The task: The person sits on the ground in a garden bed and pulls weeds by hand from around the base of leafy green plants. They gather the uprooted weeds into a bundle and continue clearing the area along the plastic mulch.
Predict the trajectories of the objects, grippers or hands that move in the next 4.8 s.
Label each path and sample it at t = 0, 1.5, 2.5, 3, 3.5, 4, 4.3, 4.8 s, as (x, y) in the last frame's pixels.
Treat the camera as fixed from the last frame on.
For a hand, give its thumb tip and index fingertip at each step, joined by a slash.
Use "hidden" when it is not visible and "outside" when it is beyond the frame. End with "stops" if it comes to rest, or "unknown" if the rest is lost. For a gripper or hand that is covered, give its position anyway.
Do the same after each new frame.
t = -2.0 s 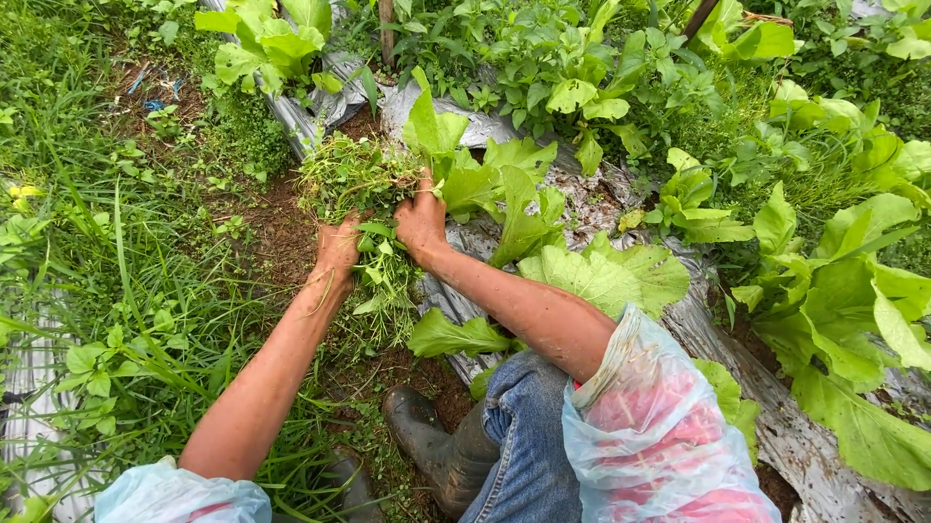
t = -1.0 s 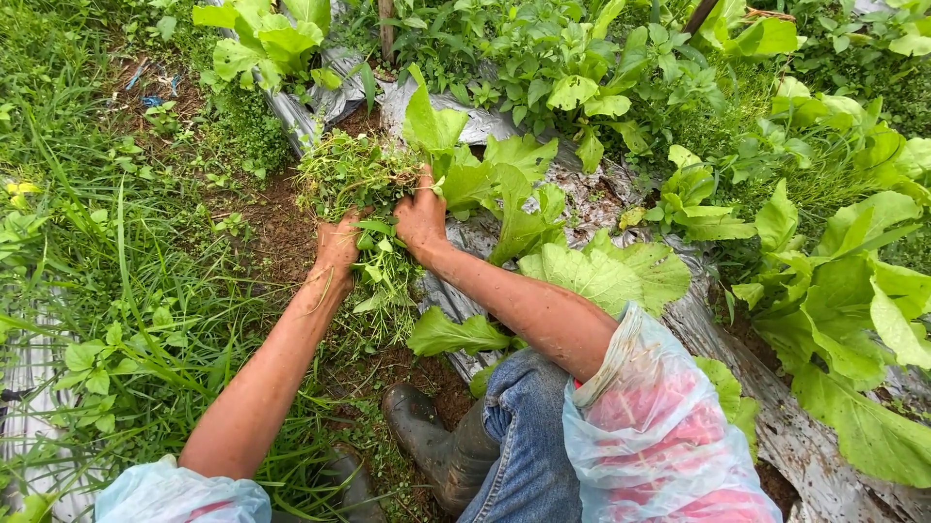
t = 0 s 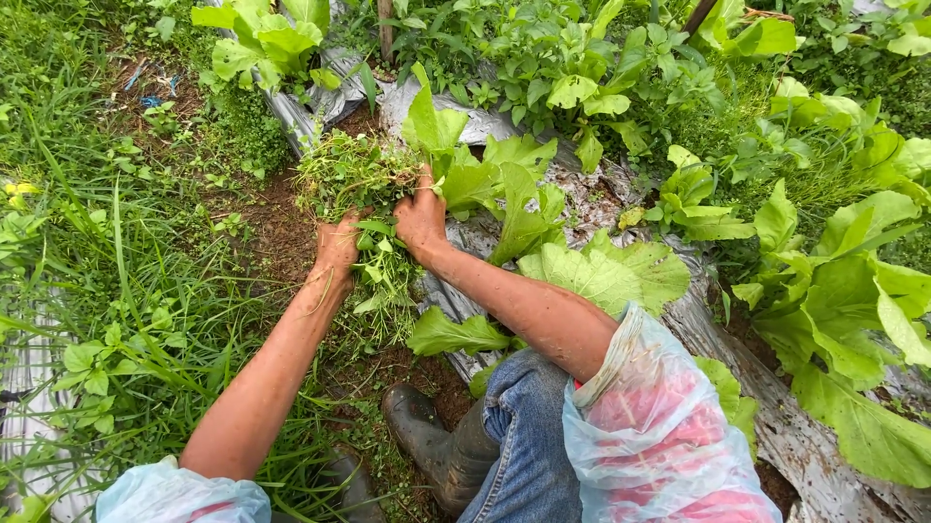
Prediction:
left hand: (361, 217)/(369, 213) (365, 214)/(372, 210) (361, 212)/(371, 212) (366, 213)/(374, 212) (380, 227)/(377, 218) stops

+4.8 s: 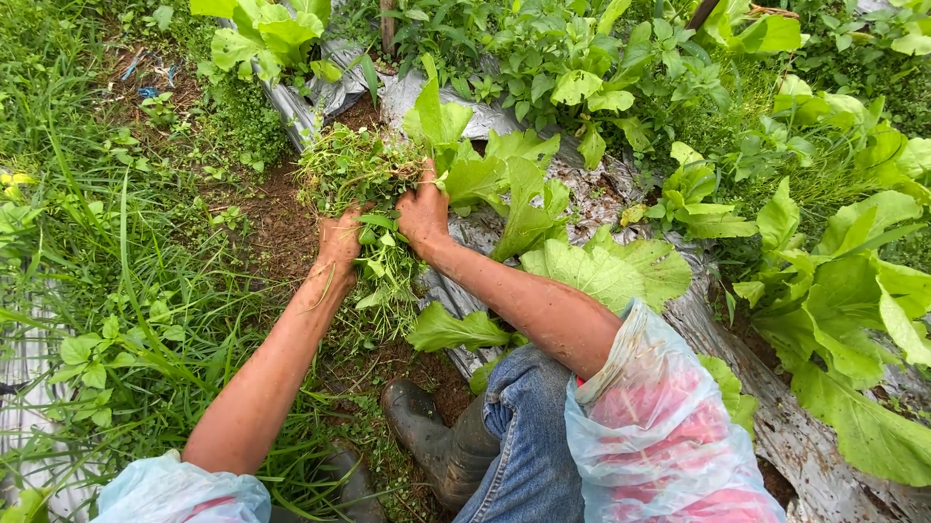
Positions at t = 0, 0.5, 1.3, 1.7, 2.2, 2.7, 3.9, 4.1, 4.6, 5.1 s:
left hand: (378, 218)/(380, 214) (386, 226)/(379, 212) (369, 210)/(376, 208) (371, 210)/(379, 214) (369, 204)/(377, 214) (368, 199)/(376, 216) (374, 203)/(380, 218) (376, 204)/(382, 218) (379, 210)/(383, 221) (368, 208)/(377, 224)

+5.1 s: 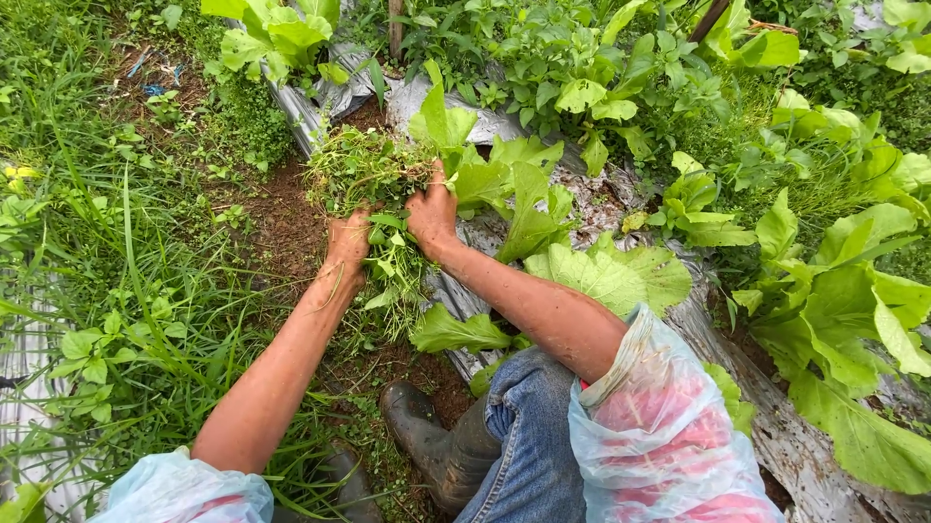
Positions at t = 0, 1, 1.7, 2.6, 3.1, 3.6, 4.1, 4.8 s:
bundle of green weeds: (370, 174) (368, 176) (369, 175) (372, 163) (355, 178) (327, 174) (342, 172) (345, 179)
left hand: (372, 211)/(381, 228) (377, 201)/(385, 214) (372, 209)/(382, 224) (372, 187)/(379, 203) (348, 205)/(353, 216) (337, 196)/(342, 216) (363, 208)/(360, 224) (359, 221)/(361, 230)
right hand: (415, 200)/(438, 164) (416, 200)/(437, 164) (416, 199)/(437, 165) (422, 175)/(445, 145) (403, 177)/(417, 155) (346, 206)/(383, 193) (358, 226)/(378, 216) (339, 236)/(374, 221)

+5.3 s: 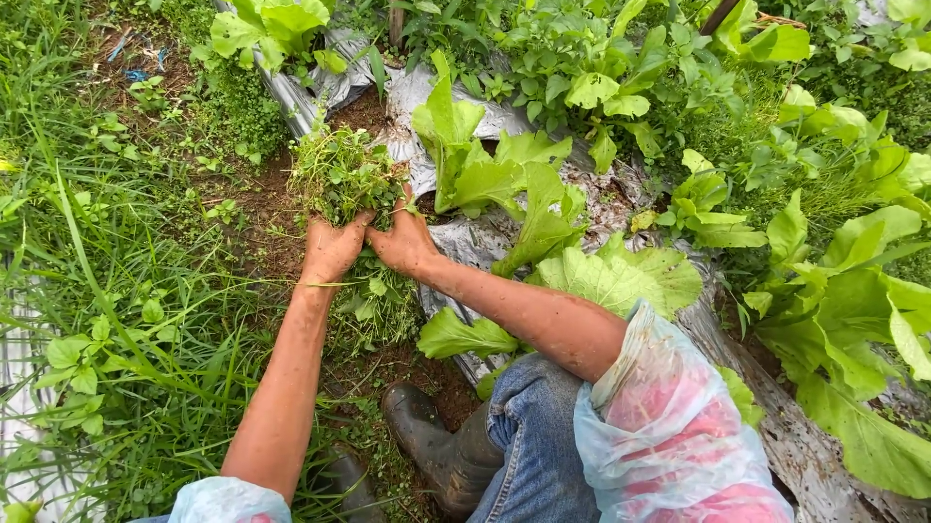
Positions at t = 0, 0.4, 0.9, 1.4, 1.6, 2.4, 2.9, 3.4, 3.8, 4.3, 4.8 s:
right hand: (354, 240)/(381, 219) (358, 238)/(387, 212) (357, 239)/(392, 207) (356, 240)/(390, 209) (356, 238)/(388, 212) (357, 237)/(388, 212) (359, 235)/(395, 204) (364, 235)/(404, 195) stops

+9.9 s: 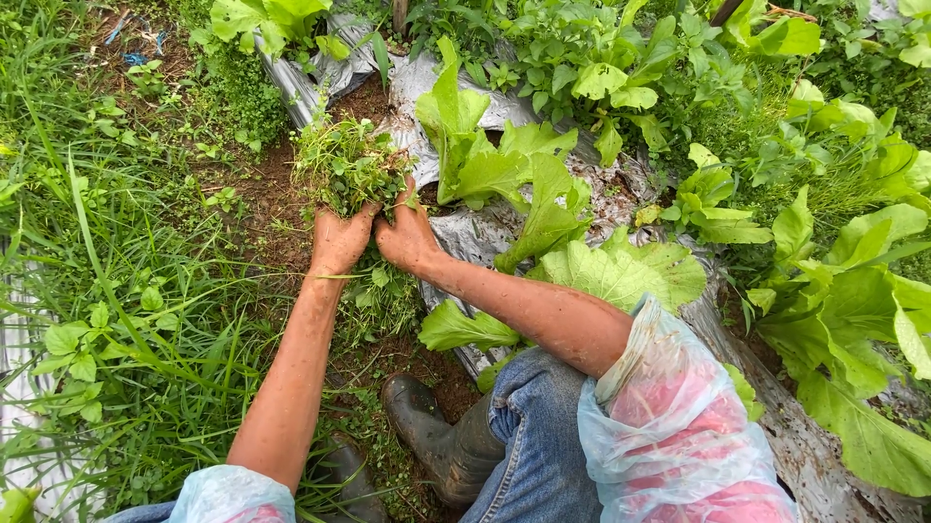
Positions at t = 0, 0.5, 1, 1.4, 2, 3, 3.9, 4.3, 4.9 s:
bundle of green weeds: (351, 167) (351, 168) (350, 167) (350, 167) (350, 168) (334, 174) (332, 172) (323, 166) (335, 160)
left hand: (373, 221)/(365, 215) (373, 221)/(365, 214) (376, 218)/(365, 215) (375, 217)/(366, 209) (376, 214)/(368, 211) (346, 191)/(316, 213) (343, 205)/(346, 222) (346, 206)/(345, 222) (357, 207)/(352, 222)
right hand: (370, 226)/(404, 171) (370, 224)/(402, 170) (370, 222)/(399, 168) (369, 219)/(397, 166) (368, 218)/(395, 166) (364, 217)/(393, 163) (353, 223)/(395, 186) (399, 198)/(368, 226) (346, 233)/(364, 249)

